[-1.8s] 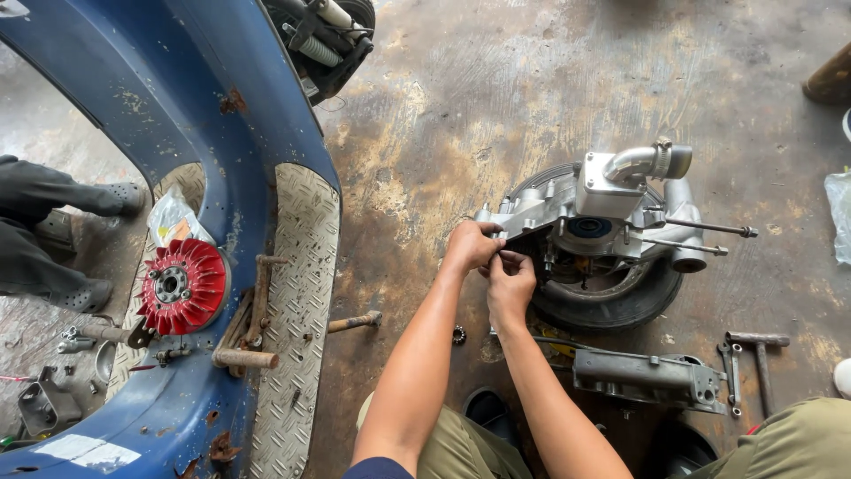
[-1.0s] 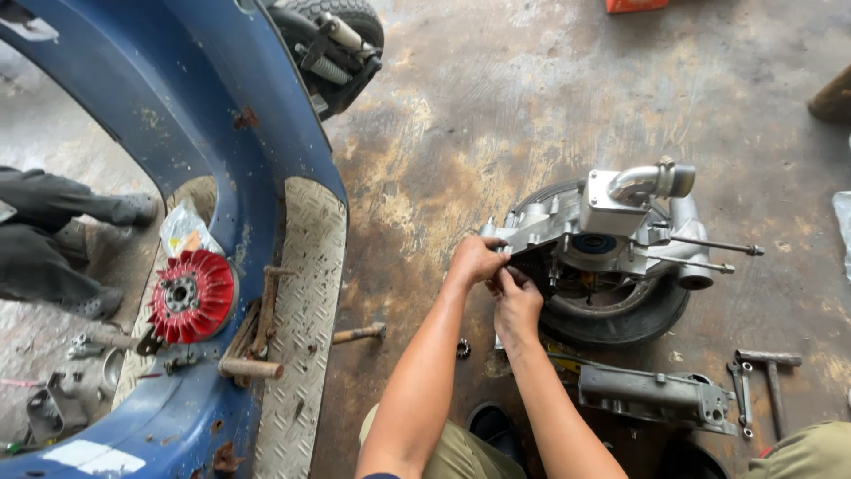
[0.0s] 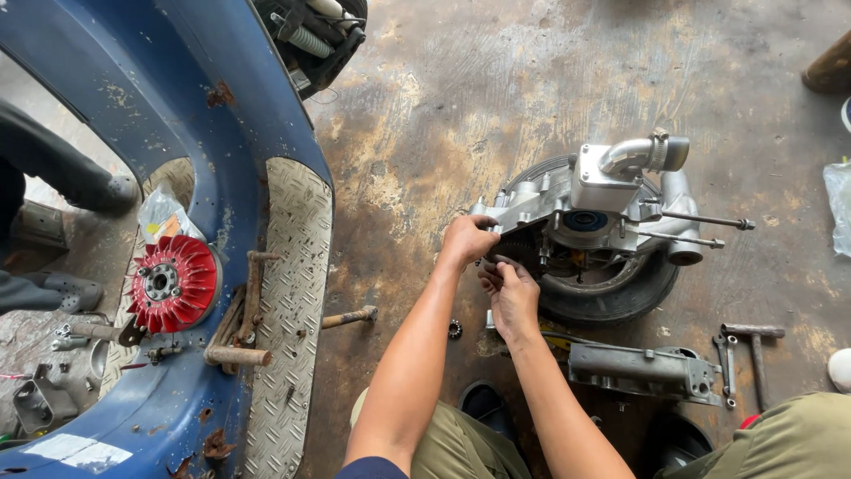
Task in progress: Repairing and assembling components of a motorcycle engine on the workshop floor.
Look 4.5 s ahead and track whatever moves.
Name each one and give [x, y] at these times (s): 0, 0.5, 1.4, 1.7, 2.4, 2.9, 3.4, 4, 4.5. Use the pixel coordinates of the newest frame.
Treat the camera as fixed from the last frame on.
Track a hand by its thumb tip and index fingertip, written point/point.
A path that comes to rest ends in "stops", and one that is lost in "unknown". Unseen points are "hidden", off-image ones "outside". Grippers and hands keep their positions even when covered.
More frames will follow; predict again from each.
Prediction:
left hand: [498, 240]/[498, 228] [491, 232]/[497, 224] [495, 237]/[499, 228] [497, 238]/[500, 227] [485, 233]/[503, 228] [491, 232]/[493, 229] [499, 235]/[496, 236] [501, 238]/[500, 235] [498, 257]/[500, 231]
right hand: [501, 261]/[499, 258] [510, 256]/[506, 246] [507, 246]/[503, 241] [508, 244]/[503, 241] [496, 241]/[500, 244] [497, 244]/[501, 249] [492, 251]/[493, 256] [490, 259]/[493, 268] [500, 269]/[504, 274]

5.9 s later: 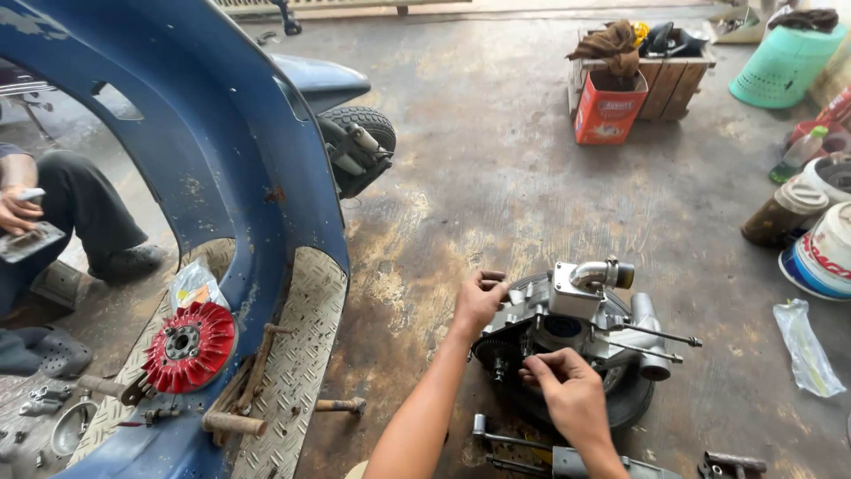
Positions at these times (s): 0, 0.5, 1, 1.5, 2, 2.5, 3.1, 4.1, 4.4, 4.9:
steel crankcase bolt: [495, 283] [550, 378] [565, 387] [565, 398] [565, 397] [566, 396] [568, 399] [565, 394] stops
left hand: [505, 289]/[504, 280] [538, 370]/[532, 359] [556, 385]/[548, 372] [559, 399]/[556, 388] [559, 396]/[555, 388] [560, 399]/[550, 390] [560, 401]/[549, 390] [555, 393]/[548, 384] stops
right hand: [532, 365]/[531, 367] [589, 410]/[590, 398] [583, 413]/[589, 400] [579, 425]/[583, 404] [579, 423]/[590, 406] [586, 422]/[593, 402] [583, 424]/[590, 410] [598, 416]/[583, 428] [586, 435]/[588, 418] [581, 416]/[584, 401]

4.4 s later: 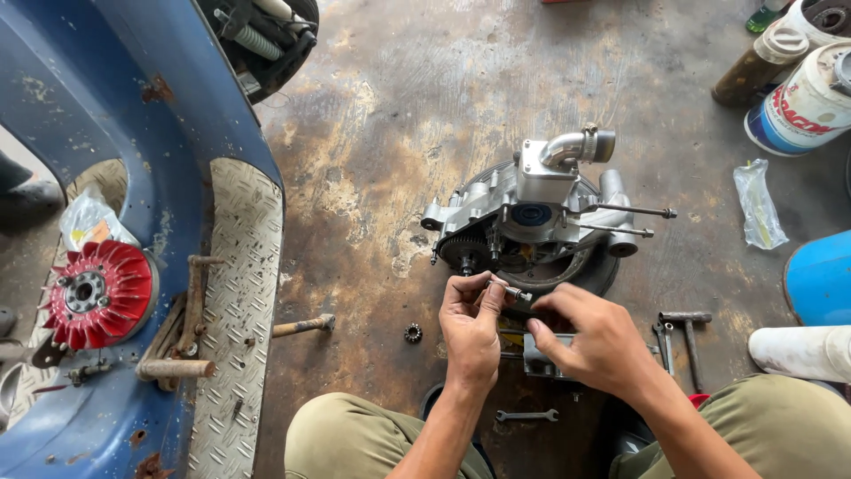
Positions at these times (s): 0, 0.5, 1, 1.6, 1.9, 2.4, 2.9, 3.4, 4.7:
steel crankcase bolt: [509, 287] [514, 289] [526, 295] [516, 298] [515, 296] [517, 296] [521, 299] [526, 304] [582, 318]
small steel nut with washer: [524, 295] [529, 299] [539, 296] [532, 301] [530, 301] [531, 301] [535, 305] [540, 309] [600, 324]
left hand: [500, 290]/[492, 282] [504, 291]/[497, 282] [522, 300]/[518, 287] [509, 297]/[510, 288] [506, 291]/[508, 289] [508, 295]/[510, 287] [513, 298]/[513, 289] [519, 302]/[521, 293] [566, 326]/[578, 312]
right hand: [539, 331]/[541, 313] [534, 313]/[538, 298] [549, 308]/[545, 294] [547, 305]/[543, 320] [544, 304]/[544, 325] [542, 309]/[541, 320] [547, 309]/[546, 328] [551, 316]/[554, 333] [620, 338]/[620, 335]

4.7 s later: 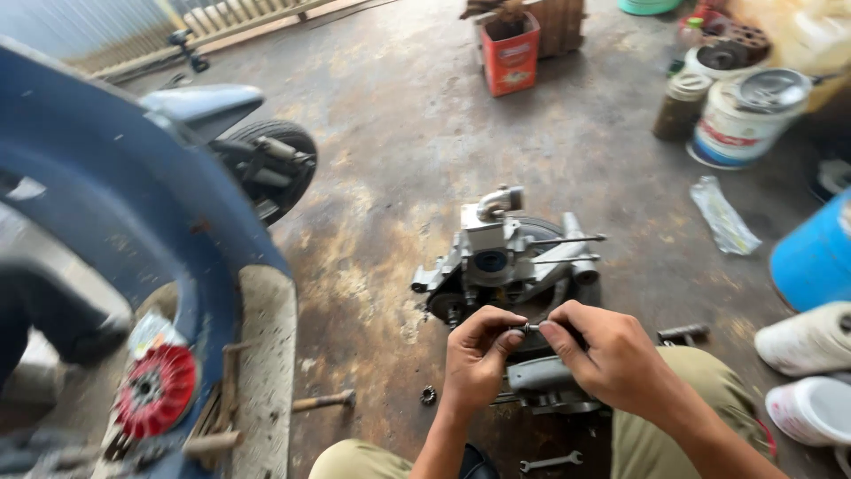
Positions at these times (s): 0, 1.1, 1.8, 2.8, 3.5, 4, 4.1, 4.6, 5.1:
steel crankcase bolt: [524, 327] [792, 399] hidden hidden hidden hidden hidden hidden hidden
small red parts dish: [765, 439] [724, 419] hidden [716, 406] stops
left hand: [519, 339]/[522, 324] [795, 410]/[792, 387] [506, 359]/[505, 350] [429, 298]/[431, 298] [430, 302]/[433, 301] [432, 302]/[435, 301] [432, 301]/[435, 301] [433, 303]/[434, 301] [439, 305]/[439, 308]
right hand: [550, 334]/[554, 333] [761, 447]/[754, 465] [637, 321]/[624, 311] [436, 309]/[426, 315] [438, 306]/[433, 314] [436, 307]/[431, 314] [436, 309]/[433, 316] stops

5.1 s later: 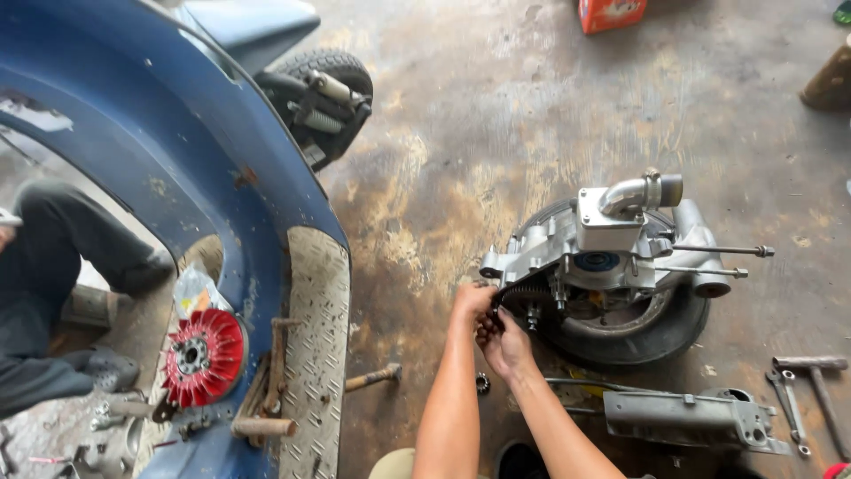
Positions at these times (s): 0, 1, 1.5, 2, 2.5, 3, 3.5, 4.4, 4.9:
left hand: [492, 287]/[490, 289] [491, 298]/[493, 295] [491, 306]/[493, 296] [498, 308]/[495, 300] [491, 305]/[493, 293] [496, 303]/[494, 295] [488, 291]/[492, 284] stops

